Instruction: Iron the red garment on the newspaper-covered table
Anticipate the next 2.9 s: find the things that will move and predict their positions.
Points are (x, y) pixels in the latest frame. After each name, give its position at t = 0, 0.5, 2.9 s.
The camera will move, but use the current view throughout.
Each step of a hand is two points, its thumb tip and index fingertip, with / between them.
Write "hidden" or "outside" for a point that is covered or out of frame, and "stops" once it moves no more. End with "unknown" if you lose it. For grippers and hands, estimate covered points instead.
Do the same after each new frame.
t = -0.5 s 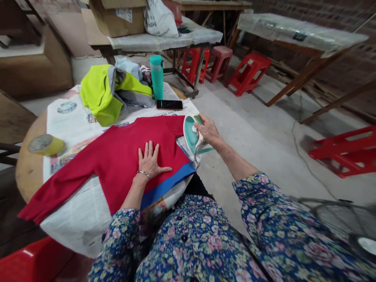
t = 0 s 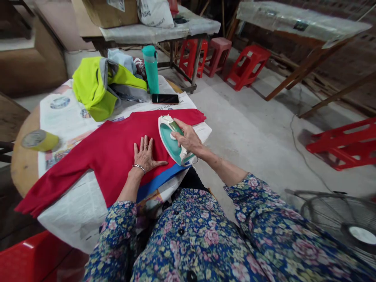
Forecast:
teal and white iron: (175, 140) (194, 168) (125, 131)
left hand: (165, 160)/(151, 138) (167, 158)/(151, 139) (174, 162)/(161, 143)
right hand: (170, 133)/(168, 118) (191, 160)/(186, 144) (117, 128)/(113, 127)

